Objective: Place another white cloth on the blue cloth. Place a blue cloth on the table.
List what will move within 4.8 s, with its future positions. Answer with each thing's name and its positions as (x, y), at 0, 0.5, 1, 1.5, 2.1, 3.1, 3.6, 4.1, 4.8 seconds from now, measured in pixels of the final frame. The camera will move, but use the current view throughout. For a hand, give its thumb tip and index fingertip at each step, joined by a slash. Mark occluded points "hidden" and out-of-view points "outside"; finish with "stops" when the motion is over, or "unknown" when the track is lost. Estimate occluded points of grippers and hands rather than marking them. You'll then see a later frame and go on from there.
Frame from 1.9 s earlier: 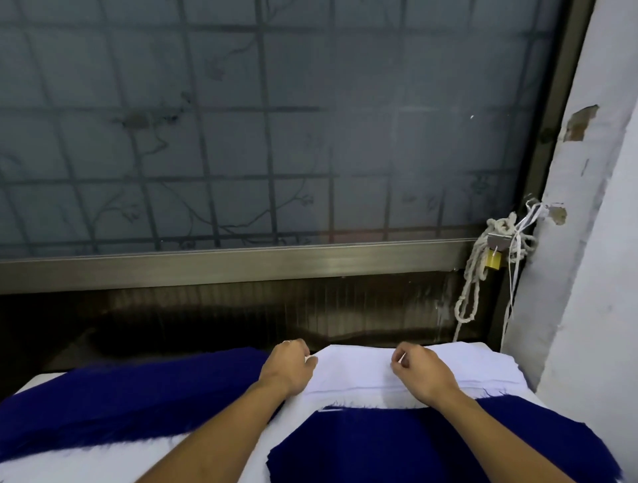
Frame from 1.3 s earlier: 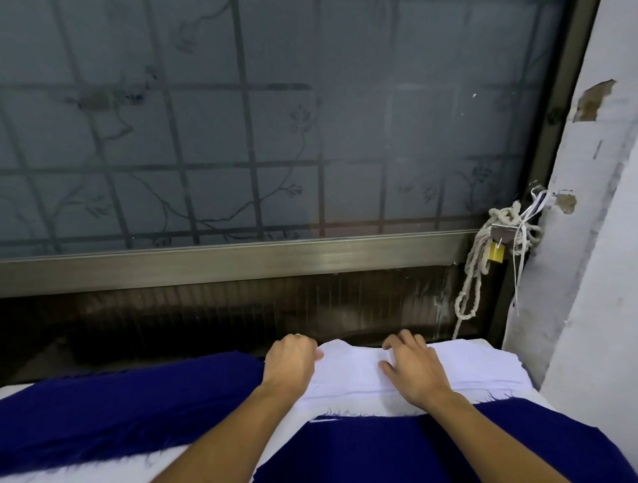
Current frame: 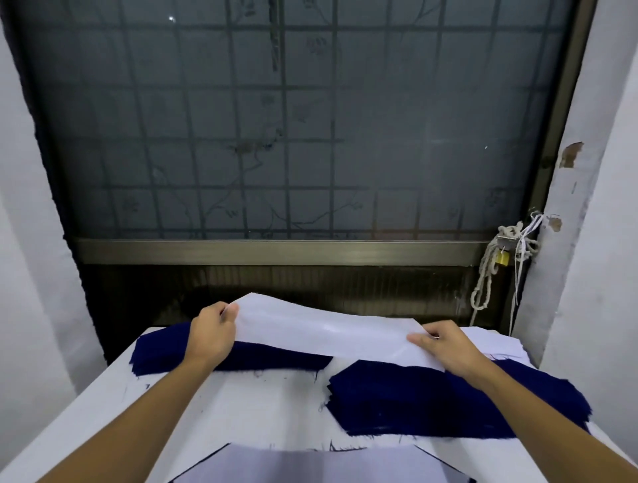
white cloth piece: (329, 333) (317, 390) (325, 476) outside (325, 482) (316, 459) stops
blue cloth piece: (174, 341) (174, 341) (174, 341) (174, 341) (174, 341) (174, 341) (174, 341) (209, 256) (204, 243)
left hand: (230, 306)/(231, 329) (210, 367)/(208, 380) (206, 442)/(208, 449) (202, 453)/(204, 456) (202, 462)/(203, 453) (220, 347)/(220, 342) (231, 333)/(225, 334) (237, 337)/(243, 338) (235, 329)/(228, 324)
right hand: (407, 334)/(407, 350) (414, 371)/(429, 394) (429, 451)/(422, 447) (431, 460)/(429, 450) (439, 464)/(430, 457) (369, 353)/(362, 351) (318, 326)/(314, 328) (276, 323)/(275, 304) (289, 320)/(291, 318)

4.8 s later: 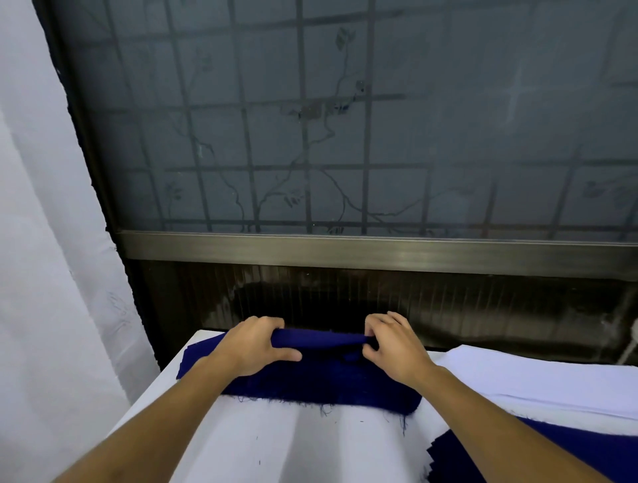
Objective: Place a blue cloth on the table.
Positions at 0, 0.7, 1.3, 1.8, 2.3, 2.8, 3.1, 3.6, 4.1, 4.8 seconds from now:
blue cloth piece: (317, 345) (341, 339) (389, 368) (425, 469) outside outside outside outside stops
left hand: (298, 352)/(288, 342) (286, 322)/(279, 317) (285, 338)/(288, 332) (290, 423)/(275, 437) outside outside outside outside outside outside
right hand: (364, 342)/(369, 341) (438, 328)/(434, 322) (529, 356)/(520, 360) (595, 473)/outside outside outside outside outside outside outside

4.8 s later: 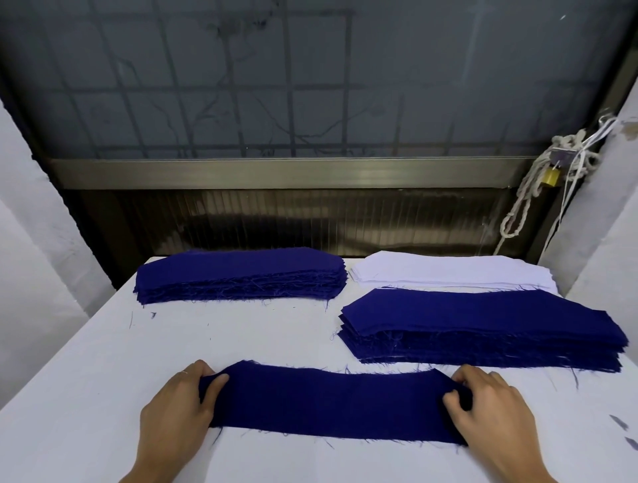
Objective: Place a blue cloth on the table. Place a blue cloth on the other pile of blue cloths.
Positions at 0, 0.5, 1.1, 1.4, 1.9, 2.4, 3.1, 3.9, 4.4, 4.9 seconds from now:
blue cloth piece: (337, 403) (337, 402) (340, 390) (414, 322) (467, 313) stops
blue cloth piece: (241, 265) (241, 265) (241, 265) (241, 265) (241, 265) (241, 265) (241, 265) (241, 265) (261, 256) (256, 250)
left hand: (217, 371)/(207, 392) (219, 370)/(208, 392) (221, 356)/(214, 374) (285, 287)/(289, 288) (362, 287)/(359, 285) (321, 274)/(314, 276) (258, 261)/(255, 255) (261, 257)/(261, 256) (269, 264)/(267, 258) (267, 244)/(271, 239)
right hand: (453, 403)/(455, 396) (455, 401)/(456, 395) (461, 382)/(462, 379) (551, 313)/(544, 306) (601, 298)/(584, 294) (541, 282)/(532, 270) (338, 252)/(333, 252) (299, 255)/(298, 241) (282, 261)/(280, 243) (264, 251)/(260, 238)

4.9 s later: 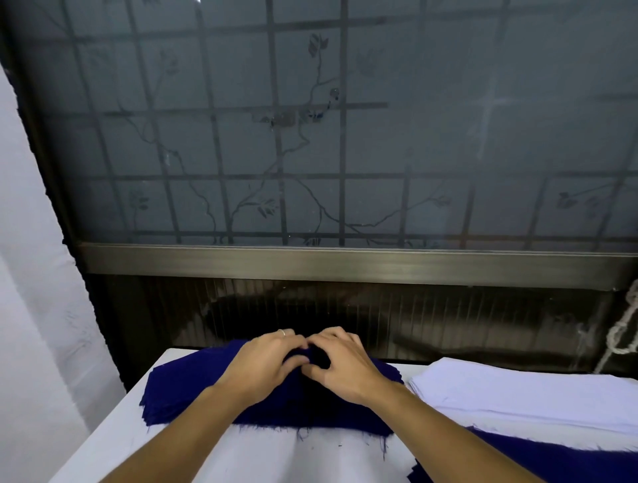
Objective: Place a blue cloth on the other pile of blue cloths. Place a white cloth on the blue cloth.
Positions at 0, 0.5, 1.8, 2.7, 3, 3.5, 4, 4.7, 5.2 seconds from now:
blue cloth piece: (297, 374) (323, 373) outside outside outside stops
white cloth piece: (533, 394) (533, 394) (533, 394) (533, 394) (533, 394) (533, 394) (580, 398) (587, 391) (529, 392)
left hand: (307, 356)/(311, 348) (266, 370)/(262, 359) outside outside (348, 458)/(332, 455) (432, 371)/(420, 380) (441, 371)/(430, 373) (462, 338)/(454, 354) (448, 331)/(439, 337)
right hand: (304, 365)/(298, 345) (397, 353)/(400, 352) outside outside (599, 466)/(588, 472) (511, 392)/(512, 393) (493, 384)/(497, 387) (491, 351)/(491, 347) (502, 347)/(489, 341)

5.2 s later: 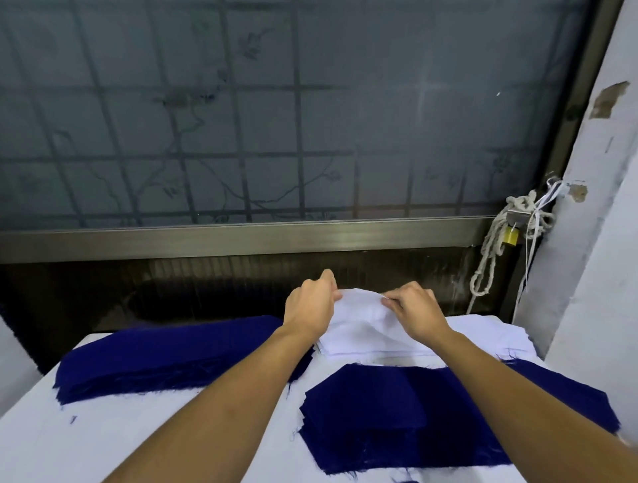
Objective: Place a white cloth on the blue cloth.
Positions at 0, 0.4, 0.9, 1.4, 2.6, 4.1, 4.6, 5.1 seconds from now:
white cloth piece: (397, 329) (430, 329) (380, 325) (345, 296) (298, 465) outside outside outside
left hand: (337, 288)/(330, 293) (339, 300)/(337, 302) (332, 285)/(329, 292) (268, 257)/(268, 271) (137, 451)/(139, 467) outside (199, 442)/(199, 432) (342, 325)/(328, 313)
right hand: (385, 297)/(379, 295) (366, 309)/(364, 290) (361, 311)/(364, 319) (400, 312)/(406, 324) (441, 460)/outside outside (447, 460)/(437, 470) (402, 342)/(395, 346)

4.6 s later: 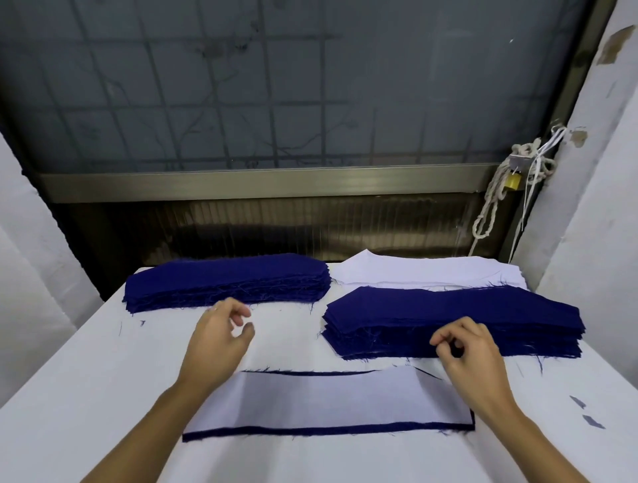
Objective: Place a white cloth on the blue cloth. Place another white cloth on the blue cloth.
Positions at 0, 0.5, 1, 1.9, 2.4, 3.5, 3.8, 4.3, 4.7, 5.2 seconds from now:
white cloth piece: (426, 271) (426, 271) (427, 260) (377, 222) (340, 237) (322, 364) (329, 401) stops
left hand: (249, 327)/(250, 318) (358, 257)/(346, 247) (347, 246)/(347, 243) (336, 191)/(333, 198) (255, 196)/(253, 208) (216, 334)/(222, 342) (222, 373)/(224, 383) (228, 374)/(218, 386) (228, 374)/(218, 385) (224, 291)/(218, 294)
right hand: (439, 345)/(431, 347) (408, 266)/(402, 268) (404, 266)/(399, 268) (395, 228)/(402, 244) (398, 254)/(400, 261) (417, 342)/(412, 335) (420, 375)/(415, 375) (420, 379)/(415, 380) (424, 378)/(415, 377) (371, 290)/(362, 291)

